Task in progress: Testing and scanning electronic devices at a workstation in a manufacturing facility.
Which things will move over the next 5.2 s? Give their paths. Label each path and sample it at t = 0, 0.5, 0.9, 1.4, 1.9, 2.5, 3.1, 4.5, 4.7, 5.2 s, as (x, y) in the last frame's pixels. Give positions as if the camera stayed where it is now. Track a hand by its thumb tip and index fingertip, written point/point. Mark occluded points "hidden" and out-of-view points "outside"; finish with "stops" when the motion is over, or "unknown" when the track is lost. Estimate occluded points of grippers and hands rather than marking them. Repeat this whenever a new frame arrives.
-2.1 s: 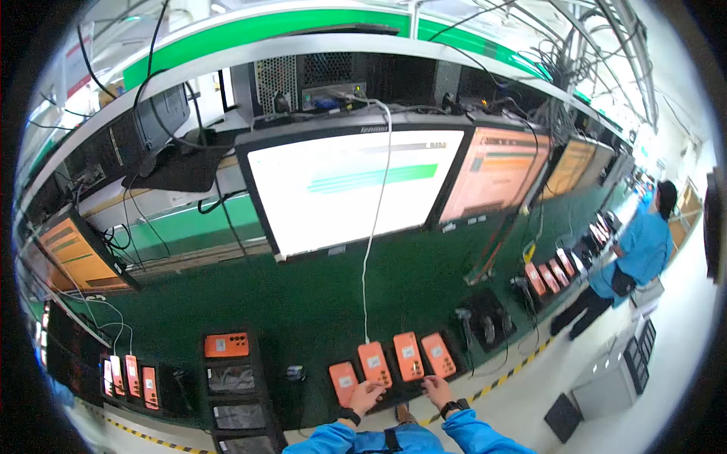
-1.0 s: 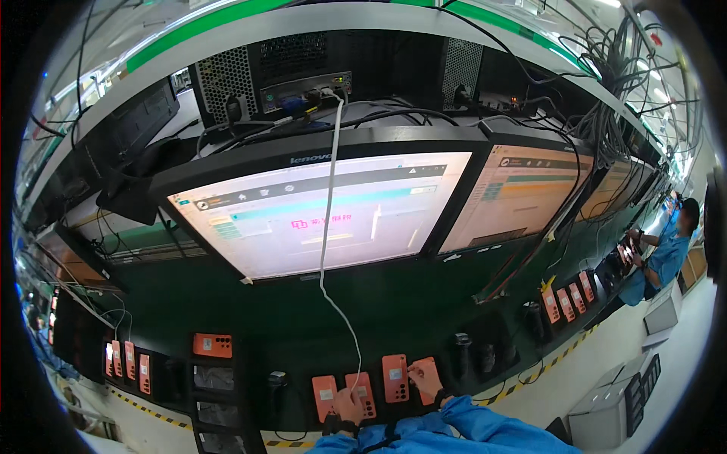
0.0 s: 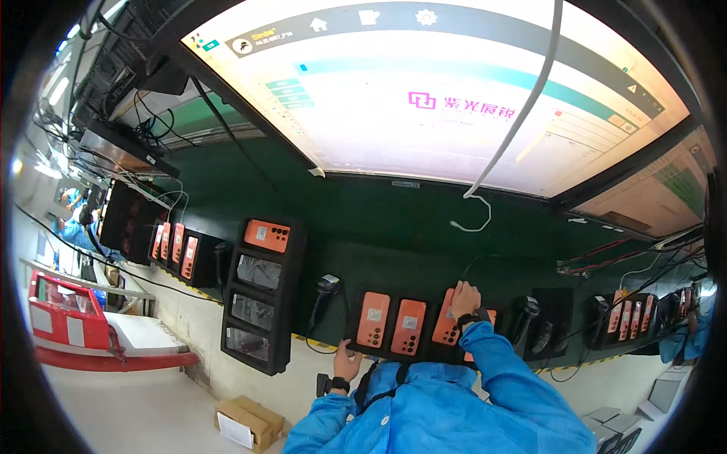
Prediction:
black foam tray of orange phones: (425, 329) (426, 330) (428, 329) (444, 221) stops
orange phone: (449, 318) (447, 336) (467, 223) stops
black foam tray of orange phones: hidden hidden hidden hidden hidden (131, 225) (131, 225) (130, 219) (135, 222) (141, 252)
left hand: (358, 352)/(347, 339) (358, 350)/(350, 340) (359, 339)/(339, 335) (382, 266)/(369, 249) (347, 399)/(346, 397) (281, 392)/(284, 387) (246, 420)/(253, 418) (155, 266)/(164, 258) (161, 270)/(171, 263) unknown
right hand: (459, 284)/(460, 292) (464, 306)/(467, 306) (488, 357)/(499, 359) (503, 267)/(512, 261) (430, 350)/(428, 351) (368, 339)/(371, 331) (244, 343)/(253, 343) (136, 260)/(137, 248) (138, 265)/(139, 253) (131, 247)/(132, 234)

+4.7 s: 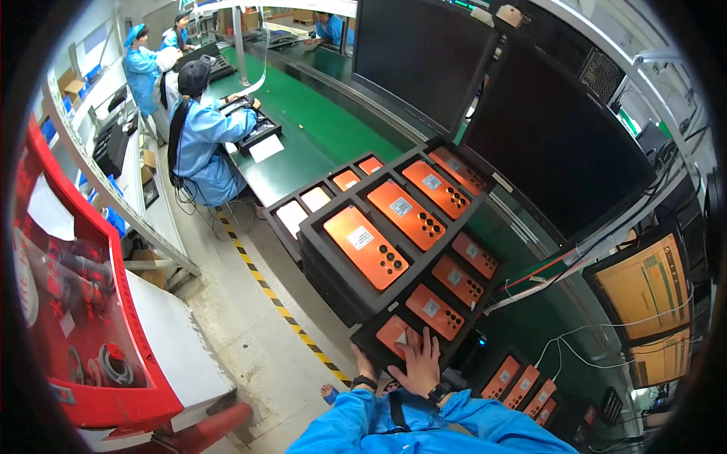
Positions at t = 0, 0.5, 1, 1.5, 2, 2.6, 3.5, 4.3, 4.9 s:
black foam tray of orange phones: (443, 295) (400, 343) (361, 380) (330, 406) outside outside outside outside outside
right hand: (390, 368)/(400, 345) (420, 345)/(441, 323) (445, 292)/(446, 284) (438, 366)/(440, 362) outside outside outside outside outside

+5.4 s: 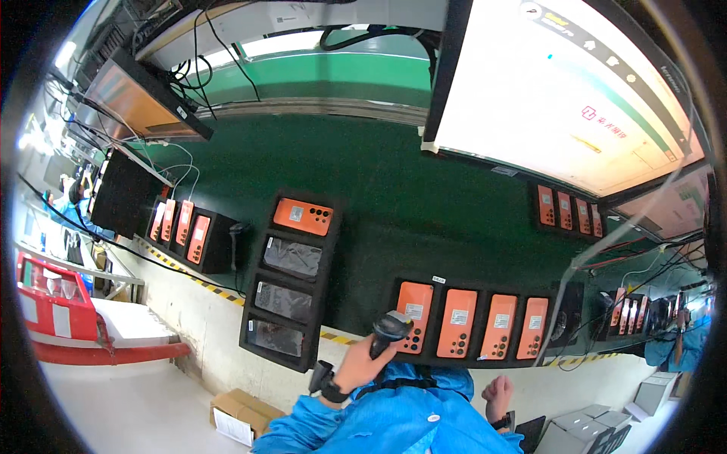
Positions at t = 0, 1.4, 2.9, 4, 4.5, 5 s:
white USB cable: (596, 250) (534, 182) stops
black barcode scanner: (389, 331) (367, 279) stops
black barcode scanner: (552, 304) (552, 304) (552, 304) (540, 346) (558, 332) (543, 311)
black USB cable: hidden hidden hidden hidden (598, 303) (576, 266)
left hand: (395, 351)/(387, 341) (429, 317)/(412, 287) (407, 301)/(403, 282) (509, 335)/(512, 326) (524, 342)/(523, 321) (525, 331)/(520, 318)
right hand: (501, 376)/(493, 381) (453, 295)/(448, 296) (488, 306)/(492, 289) (531, 366)/(531, 360) (545, 352)/(545, 348) (556, 275)/(567, 266)

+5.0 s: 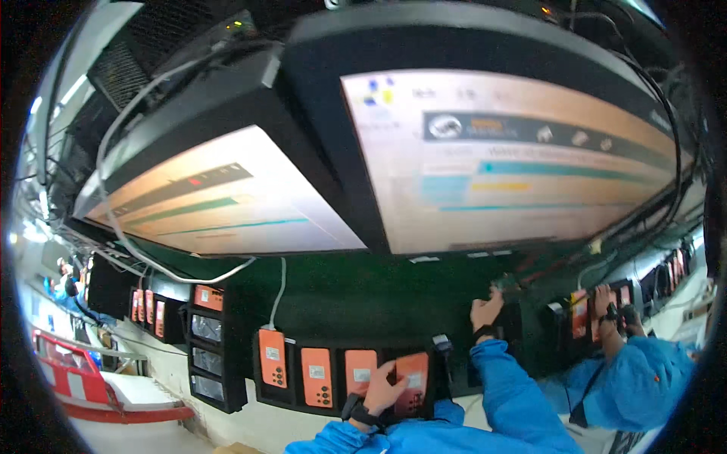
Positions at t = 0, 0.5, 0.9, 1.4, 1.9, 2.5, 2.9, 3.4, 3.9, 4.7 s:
orange phone: (411, 381) (412, 385) (416, 393) (415, 397) (408, 392) (401, 379) stops
black USB cable: (505, 284) (493, 287) (464, 343) (460, 367) (430, 353) hidden hidden hidden hidden hidden
white USB cable: hidden hidden hidden hidden hidden hidden (114, 264) (114, 264) (114, 264) (131, 260)
left hand: (412, 378)/(407, 364) (411, 386)/(409, 375) (420, 388)/(419, 378) (417, 396)/(421, 383) (407, 392)/(406, 373) (313, 418)/(313, 410) (240, 436)/(241, 429) (203, 433)/(206, 430) (175, 389)/(178, 386) (147, 345)/(149, 344)
right hand: (482, 300)/(494, 287) (485, 291)/(478, 297) (448, 355)/(456, 344) (427, 380)/(433, 374) (414, 371)/(420, 365) (365, 387)/(369, 384) (222, 447)/(225, 444) (209, 417)/(210, 420) (165, 362)/(166, 359) (176, 283)/(180, 288)

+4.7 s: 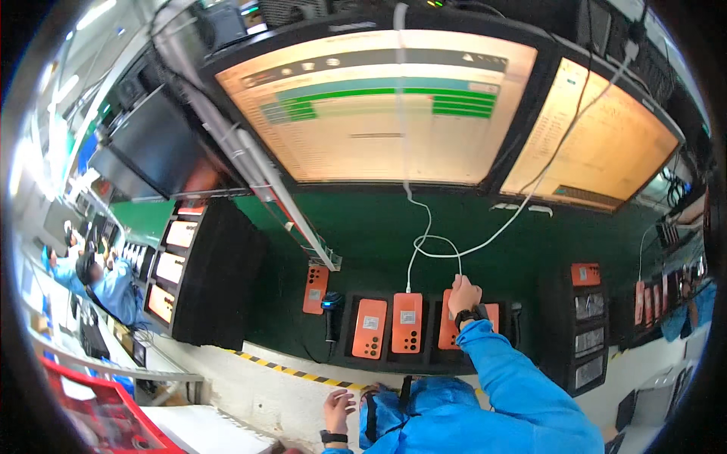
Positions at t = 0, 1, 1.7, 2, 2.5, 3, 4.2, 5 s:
white USB cable: (500, 230) (498, 236) (478, 215) (493, 220) (497, 227) (497, 226) (485, 226) (480, 227)
black computer mouse: hidden (686, 145) (660, 124) stops
left hand: (345, 396)/(344, 391) (428, 344)/(428, 349) (417, 347)/(413, 353) (422, 348)/(418, 353) (424, 351)/(421, 355) (423, 350)/(421, 354) stops
right hand: (457, 279)/(455, 286) (691, 248)/(687, 249) (658, 128)/(660, 118) (658, 129)/(659, 119) (660, 128)/(661, 120) stops

